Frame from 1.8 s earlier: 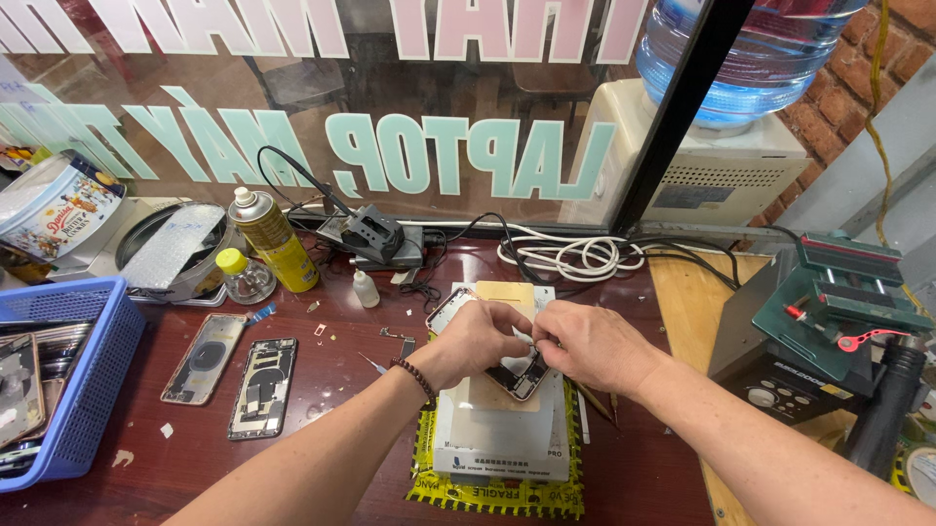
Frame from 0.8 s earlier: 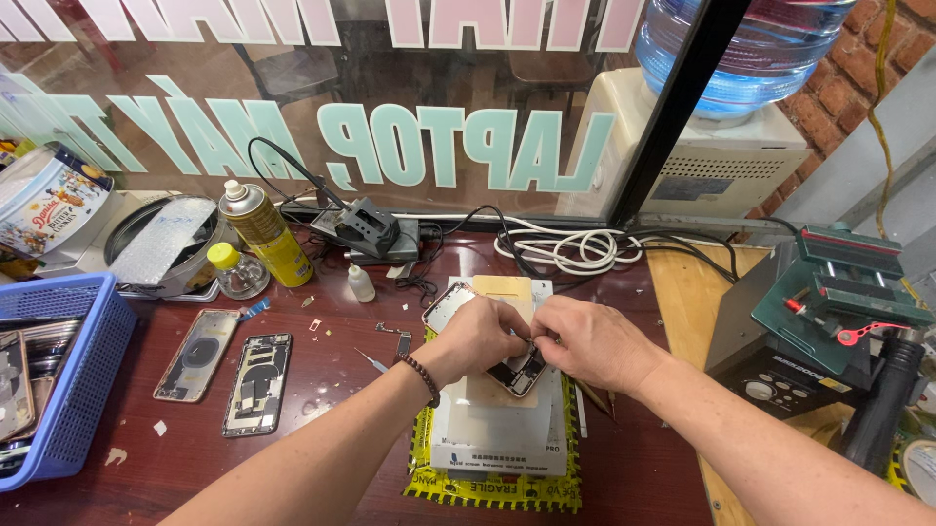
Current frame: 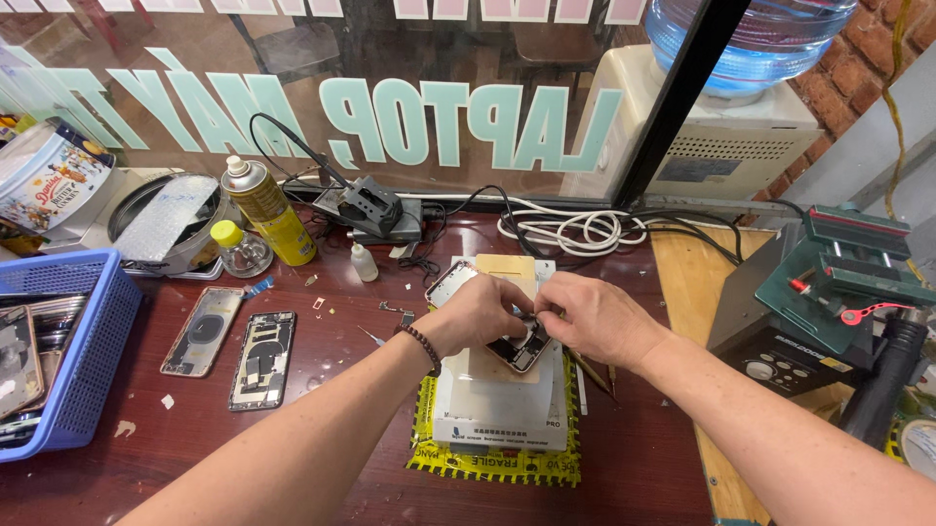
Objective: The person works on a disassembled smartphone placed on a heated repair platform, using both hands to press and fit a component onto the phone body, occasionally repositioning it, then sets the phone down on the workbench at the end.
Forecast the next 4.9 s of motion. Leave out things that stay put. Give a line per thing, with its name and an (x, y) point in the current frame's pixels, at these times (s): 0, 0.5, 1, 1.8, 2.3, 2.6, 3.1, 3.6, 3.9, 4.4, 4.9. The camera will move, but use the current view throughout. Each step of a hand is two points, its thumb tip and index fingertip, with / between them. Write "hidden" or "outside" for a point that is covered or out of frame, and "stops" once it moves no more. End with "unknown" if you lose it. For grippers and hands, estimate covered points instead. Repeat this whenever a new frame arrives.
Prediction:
left hand: (523, 334)/(532, 318) (527, 323)/(527, 320) (525, 322)/(526, 320) stops

